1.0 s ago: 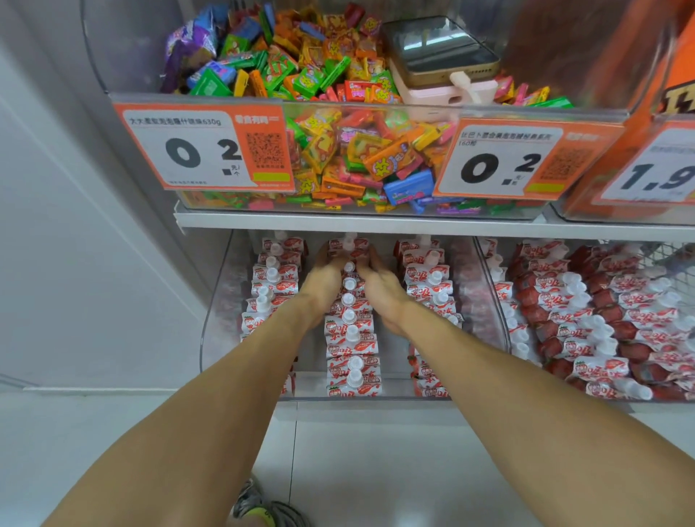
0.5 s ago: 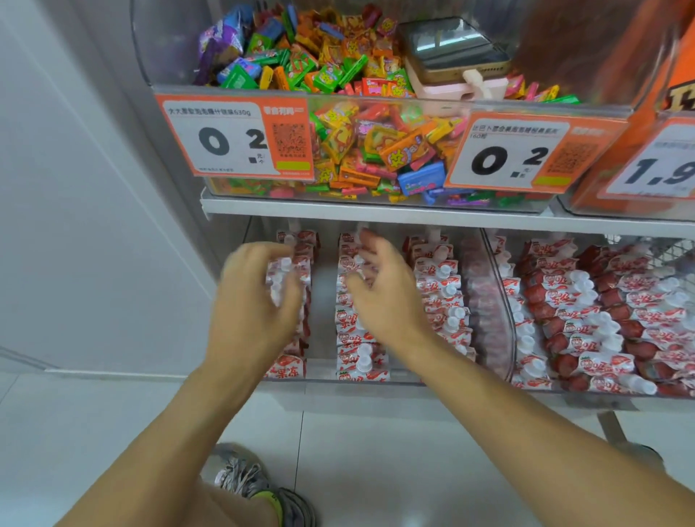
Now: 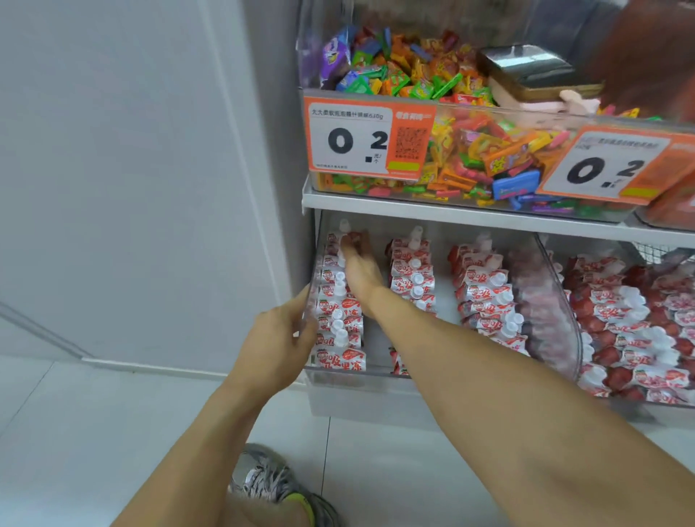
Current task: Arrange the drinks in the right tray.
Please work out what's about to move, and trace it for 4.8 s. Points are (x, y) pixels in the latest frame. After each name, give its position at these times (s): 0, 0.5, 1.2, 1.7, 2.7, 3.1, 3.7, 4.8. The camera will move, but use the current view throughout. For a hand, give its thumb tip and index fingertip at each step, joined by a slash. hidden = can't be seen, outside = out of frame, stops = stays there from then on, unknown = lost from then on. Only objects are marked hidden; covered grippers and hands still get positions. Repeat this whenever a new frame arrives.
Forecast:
left hand: (321, 306)/(327, 285) (320, 313)/(327, 279) (319, 308)/(326, 280) (316, 303)/(321, 288) (446, 339)/(395, 311) (447, 350)/(431, 327) (445, 335)/(430, 295) (436, 240)/(409, 238)
right hand: (343, 234)/(359, 225) (340, 271)/(339, 285) (345, 274)/(353, 284) (355, 238)/(366, 248) (426, 361)/(437, 301) (437, 373)/(438, 323) (429, 363)/(419, 301) (403, 309)/(412, 277)

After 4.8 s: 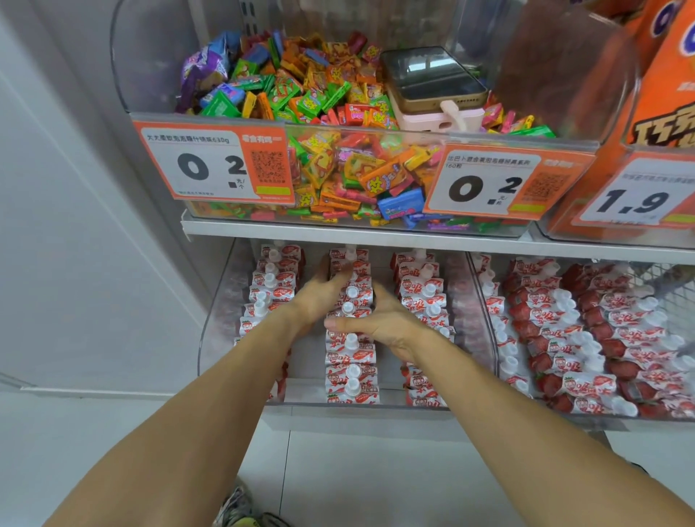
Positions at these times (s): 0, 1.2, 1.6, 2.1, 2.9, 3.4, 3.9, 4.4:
left hand: (361, 254)/(344, 249) (349, 296)/(355, 306) (352, 333)/(349, 337) (354, 336)/(345, 341) (296, 412)/(310, 409) (300, 370)/(313, 366) (539, 437)/(552, 415) (543, 412)/(572, 384)
right hand: (327, 329)/(346, 290) (331, 353)/(349, 299) (340, 374)/(342, 359) (337, 376)/(334, 364) (398, 414)/(381, 401) (381, 357)/(373, 354) (621, 397)/(607, 378) (630, 418)/(633, 408)

